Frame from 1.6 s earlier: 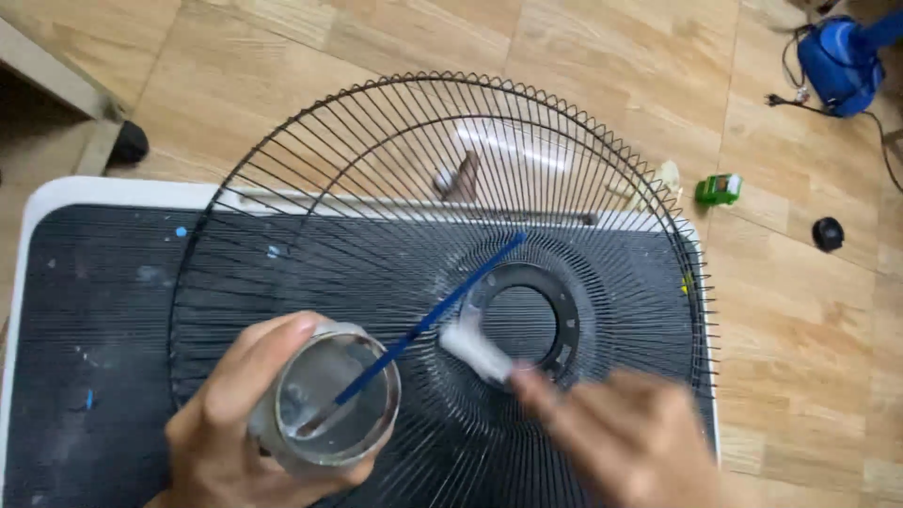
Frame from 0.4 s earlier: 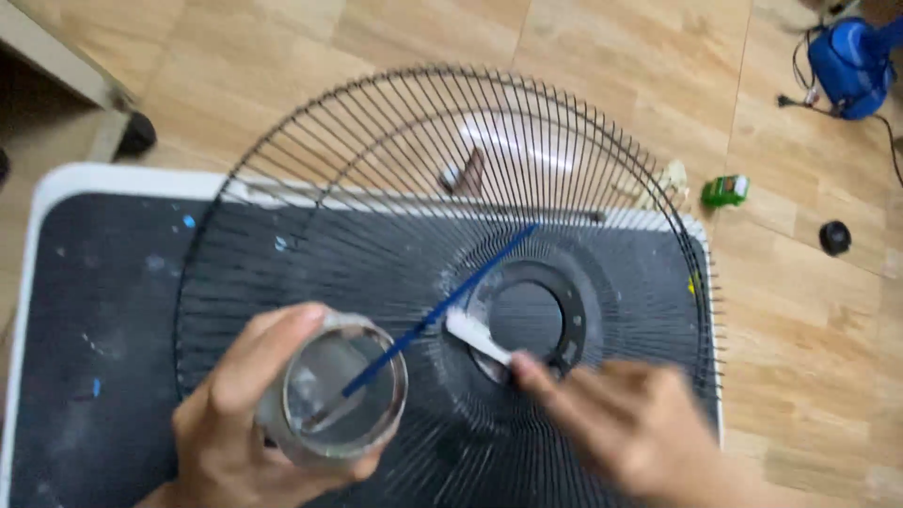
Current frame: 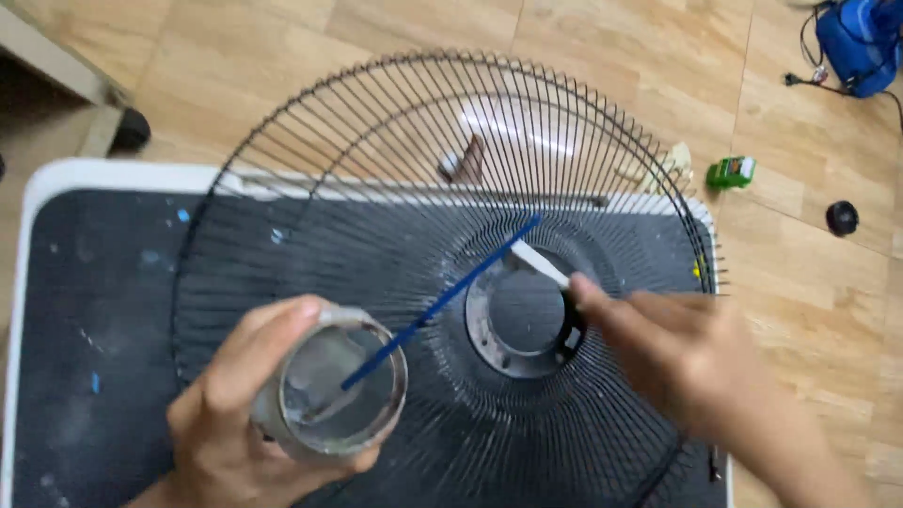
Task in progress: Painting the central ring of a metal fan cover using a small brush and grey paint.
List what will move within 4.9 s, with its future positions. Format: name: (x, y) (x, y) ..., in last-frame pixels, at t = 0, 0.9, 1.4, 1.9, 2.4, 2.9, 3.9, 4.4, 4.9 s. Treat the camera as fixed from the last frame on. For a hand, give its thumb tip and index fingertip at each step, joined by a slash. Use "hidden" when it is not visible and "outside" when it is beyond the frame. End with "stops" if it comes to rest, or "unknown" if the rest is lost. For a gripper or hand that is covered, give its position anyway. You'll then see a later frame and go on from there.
small glass jar: (332, 385) (326, 396) (306, 402) (308, 400) (308, 398) (308, 396) (290, 389) (201, 359) (187, 360)
blue-handled paintbrush: (420, 322) (419, 335) (406, 344) (408, 341) (411, 340) (411, 338) (369, 323) (203, 303) hidden
white toothbrush: (567, 284) (554, 329) (620, 362) (608, 379) (636, 359) (666, 408) outside stops
thin metal scraping tool: (715, 460) (715, 460) (715, 460) (715, 460) (715, 460) (715, 460) (715, 460) (715, 460) (701, 440)
left hand: (387, 429)/(287, 320) (373, 450)/(298, 331) (360, 460)/(269, 317) (354, 468)/(262, 311) (354, 464)/(266, 310) (370, 442)/(274, 309) (368, 421)/(265, 308) (222, 300)/(240, 322) (176, 311)/(211, 290)
right hand: (575, 365)/(549, 321) (614, 360)/(575, 321) (663, 387)/(623, 355) (653, 409)/(611, 372) (669, 398)/(643, 361) (687, 434)/(690, 401) (699, 505)/(689, 492) (723, 430)/(735, 407) (703, 446)/(711, 448)

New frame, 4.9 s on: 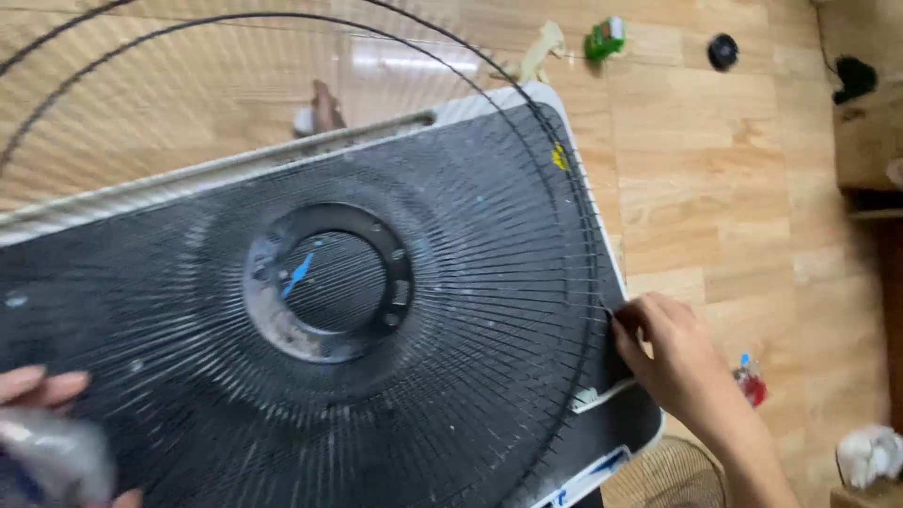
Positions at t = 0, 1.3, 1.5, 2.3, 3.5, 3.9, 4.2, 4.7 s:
small glass jar: (51, 460) outside outside outside outside outside outside outside
blue-handled paintbrush: hidden (440, 188) (436, 194) (405, 316) (425, 336) (465, 280) (424, 340) (436, 323)
thin metal scraping tool: (615, 323) (553, 193) (551, 202) hidden hidden hidden hidden hidden
left hand: (0, 419)/(52, 375) outside outside outside outside outside outside outside
right hand: (618, 328)/(626, 326) (482, 134)/(470, 175) (477, 156)/(464, 182) (454, 315)/(426, 320) (479, 355)/(470, 344) (493, 336)/(477, 317) (455, 350)/(450, 344) (461, 380)/(451, 339)

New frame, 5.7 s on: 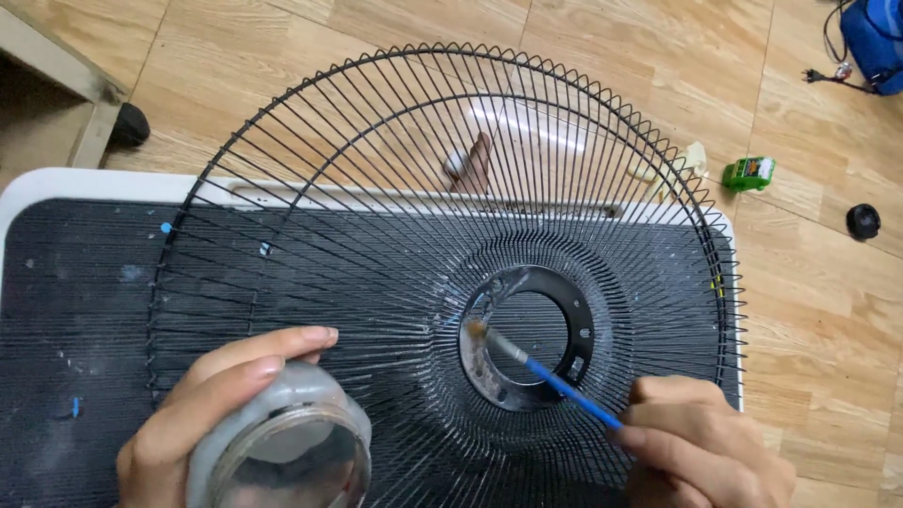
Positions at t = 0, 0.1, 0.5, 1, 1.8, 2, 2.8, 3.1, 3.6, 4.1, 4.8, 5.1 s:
blue-handled paintbrush: (610, 419) (598, 426) (640, 392) (641, 395) (638, 390) (609, 408) (614, 394) (623, 403) (595, 415) (569, 441) (586, 444) (619, 413)
left hand: (341, 479)/(270, 370) (343, 481)/(270, 370) (342, 476)/(267, 369) (335, 479)/(266, 371) (320, 480)/(266, 371) (333, 479)/(264, 373) (322, 476)/(266, 369) (298, 482)/(265, 373) (311, 479)/(268, 370) (303, 478)/(272, 372) (316, 477)/(270, 374) (346, 477)/(270, 368)
right hand: (623, 454)/(619, 440) (625, 463)/(609, 436) (711, 466)/(655, 443) (667, 421)/(660, 445) (669, 456)/(640, 416) (643, 474)/(611, 429) (662, 462)/(619, 420) (660, 433)/(631, 414) (645, 480)/(617, 416) (593, 460)/(578, 442) (601, 467)/(598, 448) (665, 438)/(630, 419)

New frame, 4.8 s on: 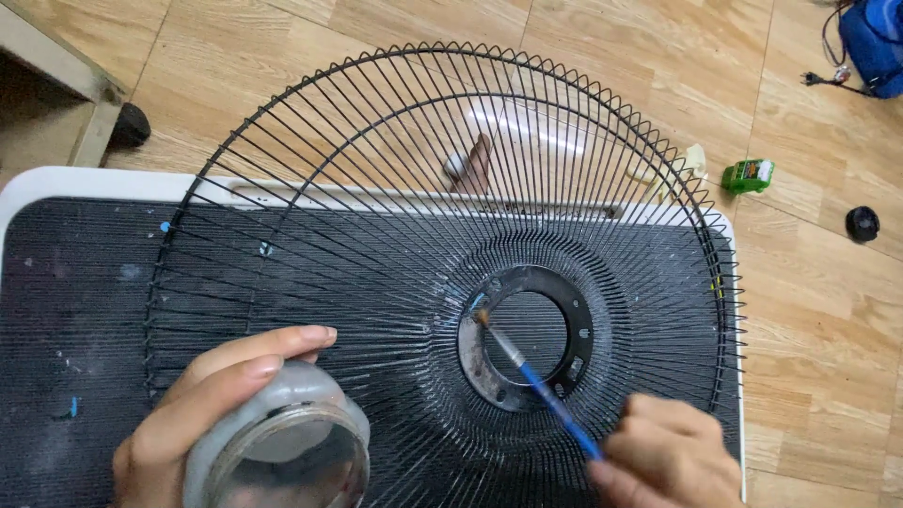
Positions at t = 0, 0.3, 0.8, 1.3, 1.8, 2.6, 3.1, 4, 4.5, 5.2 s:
small glass jar: (277, 439) (280, 435) (278, 434) (280, 432) (281, 431) (279, 440) (278, 464) (226, 428) (231, 430) (233, 432)
blue-handled paintbrush: (587, 444) (621, 414) (605, 415) (618, 403) (592, 419) (604, 445) outside (324, 461) (318, 467) (316, 473)
thin metal scraping tool: hidden hidden hidden hidden hidden hidden hidden (577, 370) (587, 361) (554, 385)
left hand: (316, 474)/(271, 370) (346, 475)/(271, 365) (324, 473)/(276, 365) (312, 469)/(280, 366) (321, 473)/(274, 367) (343, 482)/(270, 368) (343, 489)/(258, 372) (330, 455)/(217, 326) (326, 458)/(223, 334) (325, 484)/(219, 340)
right hand: (602, 468)/(599, 449) (666, 439)/(632, 420) (619, 460)/(608, 428) (620, 454)/(605, 425) (603, 455)/(599, 429) (631, 485)/(644, 479) outside/(379, 382) (551, 346)/(557, 337) (552, 332)/(562, 342) (534, 341)/(562, 379)

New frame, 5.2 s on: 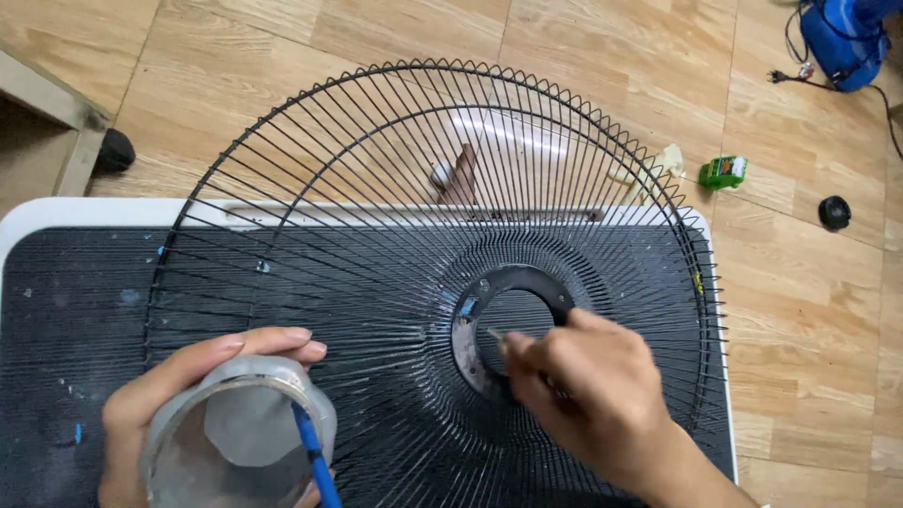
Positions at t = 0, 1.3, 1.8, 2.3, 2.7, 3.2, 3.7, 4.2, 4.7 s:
small glass jar: (238, 435) (250, 442) (250, 435) (252, 435) stops
blue-handled paintbrush: (319, 468) (347, 466) (346, 461) (347, 461) (350, 463) (351, 468) (346, 466) (338, 466) (334, 467)
thin metal scraping tool: (539, 373) (539, 369) (562, 349) (560, 346) (556, 330) (553, 365) (543, 365) (549, 347) (553, 338)
left hand: (328, 478)/(220, 349) (345, 449)/(234, 350) (351, 451)/(232, 351) (352, 473)/(236, 350) (350, 461)/(236, 355) (354, 455)/(242, 357) (353, 456)/(239, 357) (343, 460)/(238, 358) (342, 472)/(238, 355)
right hand: (518, 333)/(547, 367) (525, 322)/(556, 362) (528, 308)/(544, 329) (516, 323)/(541, 351) (525, 315)/(568, 364) (519, 330)/(532, 345) (523, 321)/(555, 363) (514, 324)/(530, 337) (514, 323)/(535, 343)

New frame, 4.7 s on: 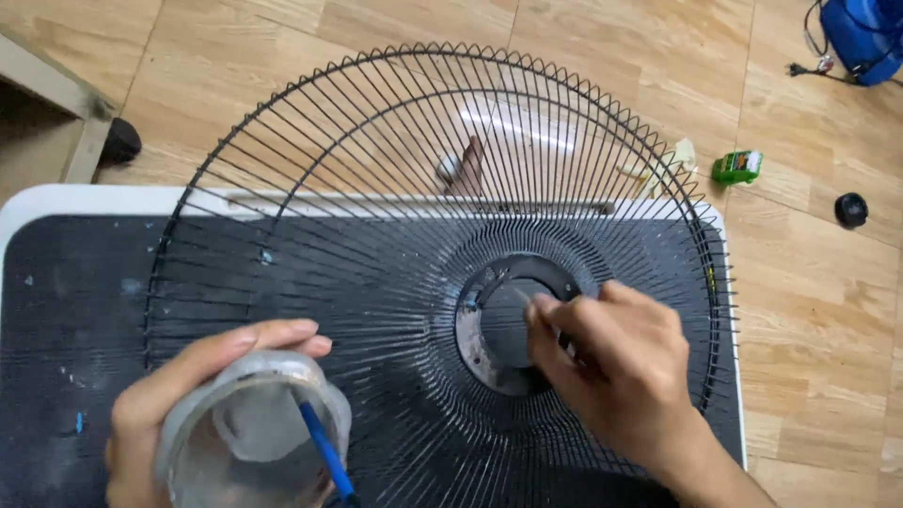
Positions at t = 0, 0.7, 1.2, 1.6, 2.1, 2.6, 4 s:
small glass jar: (253, 432) (255, 434) (253, 433) (252, 431) (253, 431) (254, 437) (222, 428)
blue-handled paintbrush: (332, 463) (331, 461) (334, 461) (331, 459) (331, 457) (327, 461) (285, 465)
thin metal scraping tool: (560, 336) (546, 356) (562, 331) (549, 346) (557, 330) (543, 347) (547, 363)
left hand: (340, 467)/(236, 345) (325, 422)/(239, 341) (335, 442)/(243, 347) (320, 441)/(238, 349) (269, 427)/(239, 350) (302, 415)/(238, 349) (331, 469)/(230, 321)

